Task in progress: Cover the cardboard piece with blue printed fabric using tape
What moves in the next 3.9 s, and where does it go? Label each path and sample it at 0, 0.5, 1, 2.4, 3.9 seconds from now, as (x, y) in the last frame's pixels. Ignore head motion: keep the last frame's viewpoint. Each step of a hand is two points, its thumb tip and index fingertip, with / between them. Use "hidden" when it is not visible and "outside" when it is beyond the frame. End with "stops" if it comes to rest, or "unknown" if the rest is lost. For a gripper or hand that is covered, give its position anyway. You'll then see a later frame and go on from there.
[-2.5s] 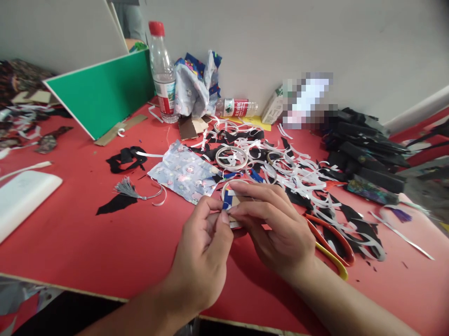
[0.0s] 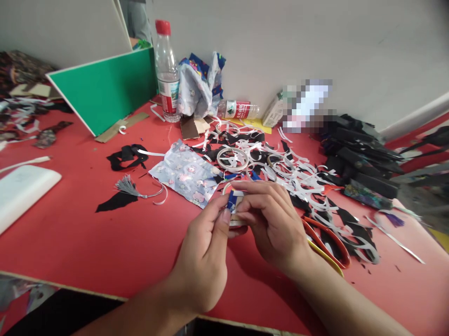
cardboard piece with blue fabric edging: (235, 208) (226, 204) (187, 173) (238, 247) (230, 258)
white tape backing strip: hidden (232, 203) (251, 166) hidden hidden
left hand: (233, 205)/(235, 194) (223, 190)/(229, 189) (156, 166)/(160, 165) (221, 203)/(219, 197) (229, 204)/(231, 226)
right hand: (238, 208)/(240, 212) (237, 207)/(238, 209) (282, 163)/(279, 169) (230, 211)/(231, 199) (232, 219)/(228, 220)

